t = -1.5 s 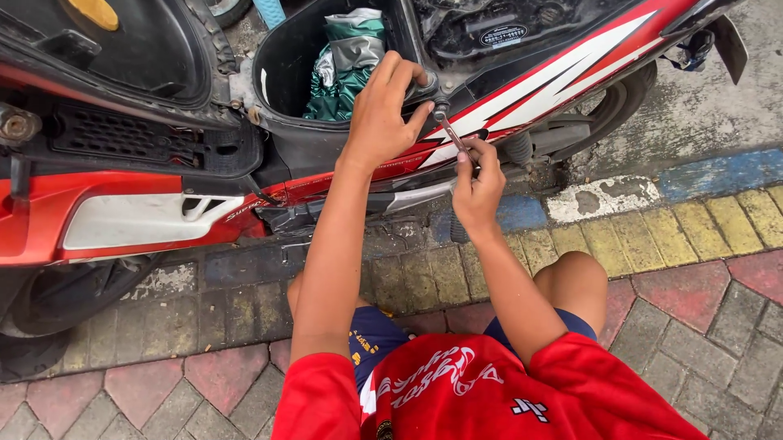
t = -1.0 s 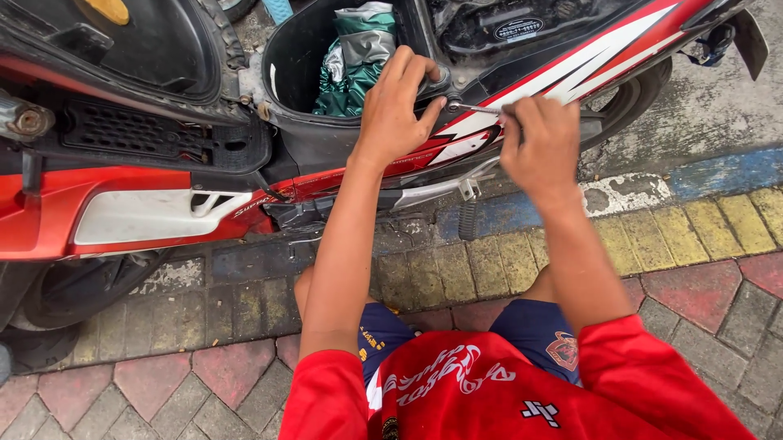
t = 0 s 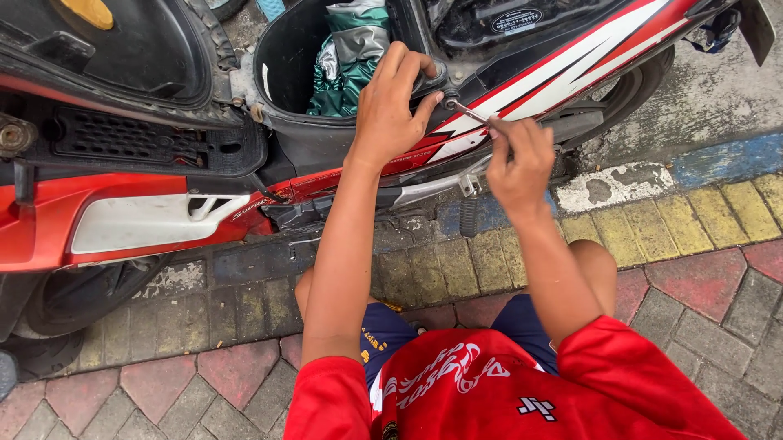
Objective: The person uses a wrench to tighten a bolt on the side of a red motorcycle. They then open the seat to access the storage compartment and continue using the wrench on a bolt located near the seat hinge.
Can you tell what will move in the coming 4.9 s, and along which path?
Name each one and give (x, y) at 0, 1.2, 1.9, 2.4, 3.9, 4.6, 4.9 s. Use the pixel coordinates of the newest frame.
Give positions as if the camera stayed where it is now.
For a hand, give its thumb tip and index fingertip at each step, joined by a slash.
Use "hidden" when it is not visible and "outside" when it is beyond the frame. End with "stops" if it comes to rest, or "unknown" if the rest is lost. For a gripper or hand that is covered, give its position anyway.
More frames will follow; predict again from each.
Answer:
silver metal wrench: (482, 121) (490, 114) (479, 131) (496, 99) (506, 111) (496, 99) (508, 90)
right hand: (496, 125)/(490, 119) (510, 117)/(500, 110) (490, 147)/(488, 135) (523, 92)/(511, 87) (519, 117)/(517, 109) (519, 92)/(506, 93) (526, 95)/(517, 85)

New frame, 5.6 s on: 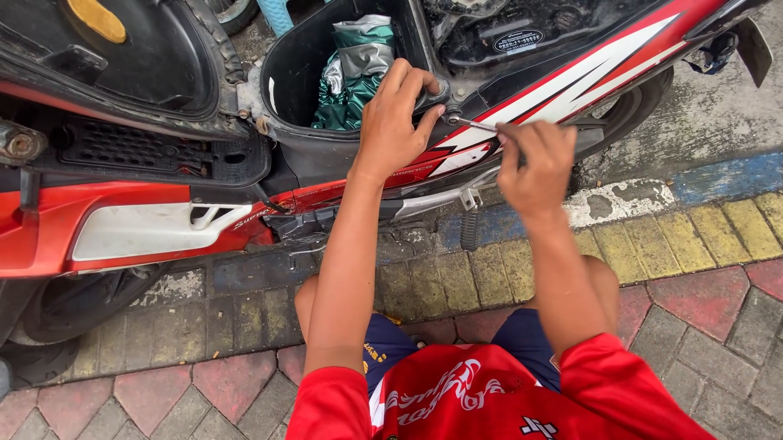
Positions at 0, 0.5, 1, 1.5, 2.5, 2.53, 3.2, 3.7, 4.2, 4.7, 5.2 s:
silver metal wrench: (488, 127) (495, 109) (482, 133) (494, 113) (518, 115) (523, 114) (487, 148) (517, 101) (492, 137) (493, 116) (499, 138)
left hand: (436, 110)/(431, 92) (434, 109)/(430, 91) (432, 111)/(429, 92) (434, 110)/(429, 94) (444, 111)/(438, 94) (445, 113)/(442, 94) (429, 135)/(460, 125) (426, 126)/(450, 115) stops
right hand: (507, 131)/(497, 126) (513, 114)/(506, 106) (497, 142)/(491, 134) (515, 108)/(506, 107) (533, 119)/(527, 114) (539, 121)/(534, 115) (495, 160)/(497, 152) (532, 104)/(526, 100) (505, 147)/(503, 140) (516, 108)/(508, 109) (516, 149)/(513, 140)

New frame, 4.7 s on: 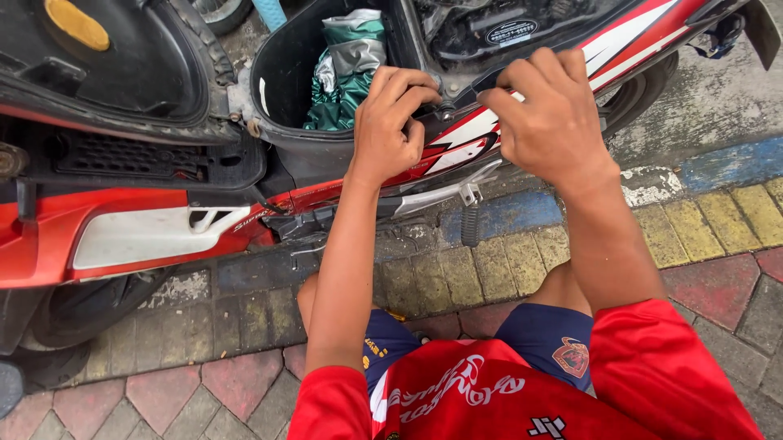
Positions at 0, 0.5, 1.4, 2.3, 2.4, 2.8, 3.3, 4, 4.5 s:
silver metal wrench: (477, 105) (487, 128) (459, 113) (477, 141) (480, 137) (472, 113) (480, 141) (488, 125) (482, 130)
left hand: (411, 123)/(436, 105) (409, 124)/(434, 109) (404, 118)/(440, 114) (415, 154)/(424, 123) (414, 153)/(422, 122) (416, 149)/(424, 120) (418, 149)/(427, 117) (418, 148)/(427, 115) (415, 147)/(421, 115)
right hand: (501, 96)/(492, 97) (504, 138)/(501, 129) (481, 77)/(480, 98) (493, 146)/(487, 142) (494, 138)/(485, 137) (493, 104)/(489, 103) (496, 148)/(491, 142) (501, 120)/(492, 122) (458, 108)/(468, 103)

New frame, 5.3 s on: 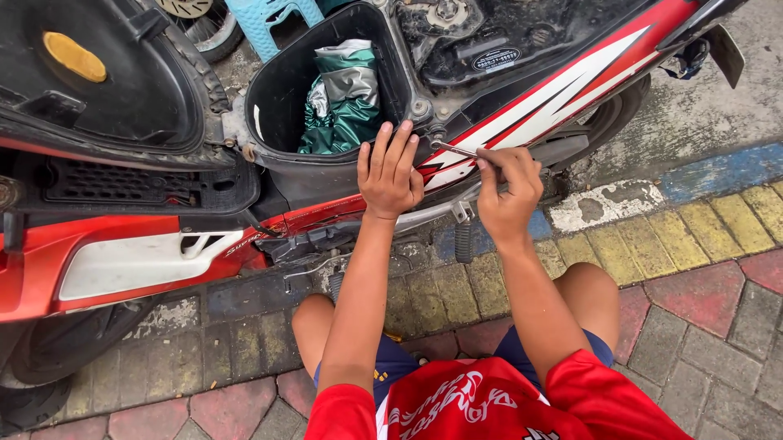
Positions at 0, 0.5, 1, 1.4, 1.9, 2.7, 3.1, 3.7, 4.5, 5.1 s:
silver metal wrench: (467, 153) (445, 137) (467, 154) (461, 133) (473, 145) (478, 138) (480, 135) (467, 130) (438, 134) (463, 157)
right hand: (483, 155)/(475, 153) (465, 128)/(471, 127) (487, 159)/(477, 153) (487, 121)/(471, 126) (488, 149)/(481, 144) (417, 118)/(426, 130) (493, 143)/(489, 134) (494, 129)/(473, 121) (456, 123)/(462, 122) (482, 162)/(475, 159)

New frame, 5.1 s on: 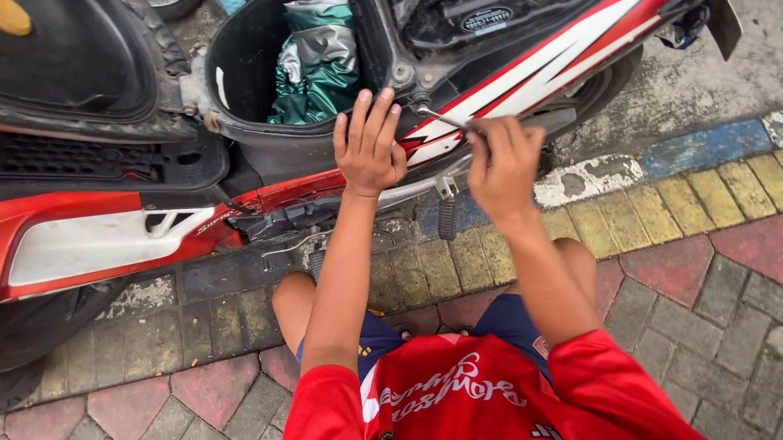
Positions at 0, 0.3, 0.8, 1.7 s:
silver metal wrench: (455, 123) (463, 120) (466, 98) (459, 92)
right hand: (475, 130)/(468, 126) (476, 116)/(473, 112) (482, 85)/(482, 91) (482, 80)/(485, 84)

